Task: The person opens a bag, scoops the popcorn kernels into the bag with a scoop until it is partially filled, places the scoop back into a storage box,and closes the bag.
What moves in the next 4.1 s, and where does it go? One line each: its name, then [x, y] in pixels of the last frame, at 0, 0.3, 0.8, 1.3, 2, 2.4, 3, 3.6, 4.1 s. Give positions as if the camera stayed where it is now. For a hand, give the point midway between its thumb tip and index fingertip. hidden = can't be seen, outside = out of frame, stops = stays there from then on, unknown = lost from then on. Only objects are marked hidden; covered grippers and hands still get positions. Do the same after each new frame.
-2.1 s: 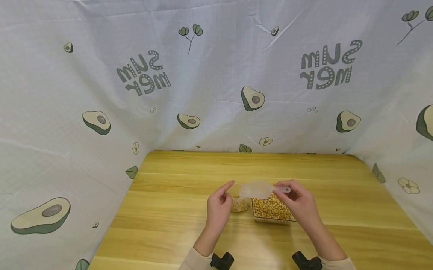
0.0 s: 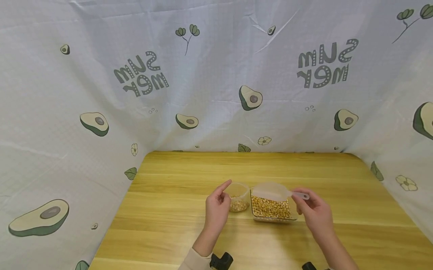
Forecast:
translucent plastic scoop: [273, 192] [280, 197] [290, 205] [287, 207] [278, 207] [275, 206] stops
right hand: [301, 195] [307, 200] [317, 206] [313, 210] [302, 212] [297, 212] [296, 212] [301, 212] [302, 211]

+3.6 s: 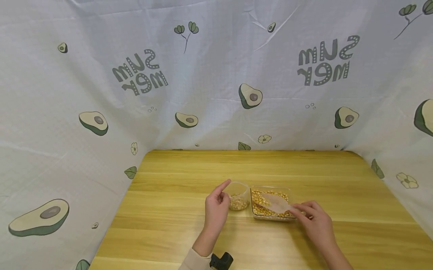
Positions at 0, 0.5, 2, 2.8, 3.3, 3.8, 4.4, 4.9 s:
translucent plastic scoop: [276, 203] [277, 202] [278, 192] [266, 188] [264, 188] stops
right hand: [301, 210] [302, 209] [305, 197] [293, 192] [291, 192] [288, 191] stops

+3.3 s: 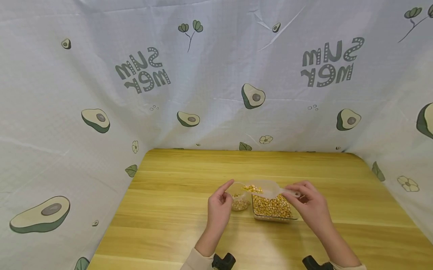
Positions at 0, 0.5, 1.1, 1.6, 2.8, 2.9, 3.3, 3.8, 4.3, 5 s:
translucent plastic scoop: [266, 189] [265, 190] [263, 189] [264, 190] [282, 193] [284, 195] [290, 200] [294, 204] [292, 204] [283, 201]
right hand: [293, 193] [291, 193] [289, 191] [289, 192] [312, 199] [314, 200] [319, 206] [319, 207] [316, 208] [305, 207]

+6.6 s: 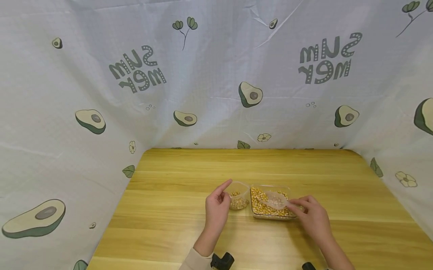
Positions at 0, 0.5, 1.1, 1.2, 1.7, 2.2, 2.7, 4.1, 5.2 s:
translucent plastic scoop: [277, 200] [277, 199] [278, 198] [278, 198] [279, 196] [274, 192] [266, 191] [259, 189] [261, 190]
right hand: [297, 205] [301, 205] [303, 204] [303, 204] [305, 201] [301, 197] [292, 194] [282, 190] [286, 192]

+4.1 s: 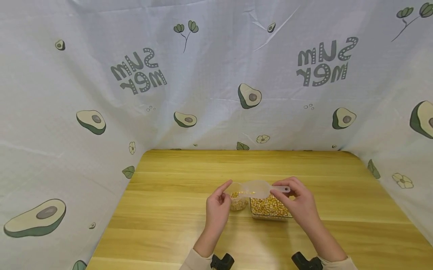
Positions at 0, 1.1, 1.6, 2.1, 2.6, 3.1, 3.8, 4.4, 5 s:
translucent plastic scoop: [258, 189] [260, 190] [261, 191] [267, 192] [282, 200] [289, 206] [285, 207] [281, 208] [277, 205]
right hand: [281, 190] [285, 192] [291, 190] [301, 193] [315, 201] [321, 204] [312, 207] [307, 210] [302, 206]

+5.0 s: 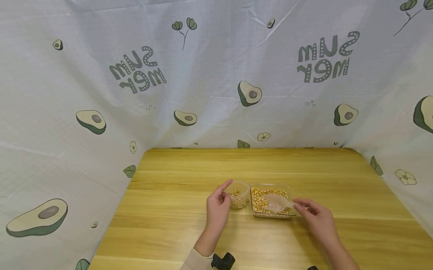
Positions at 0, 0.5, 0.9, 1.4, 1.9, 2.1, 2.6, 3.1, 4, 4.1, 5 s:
translucent plastic scoop: [278, 203] [276, 203] [276, 203] [276, 202] [278, 202] [278, 202] [282, 201] [282, 195] [269, 187] [267, 186] [261, 182]
right hand: [303, 204] [302, 204] [301, 204] [304, 205] [307, 206] [308, 206] [314, 205] [315, 198] [302, 187] [300, 186] [294, 178]

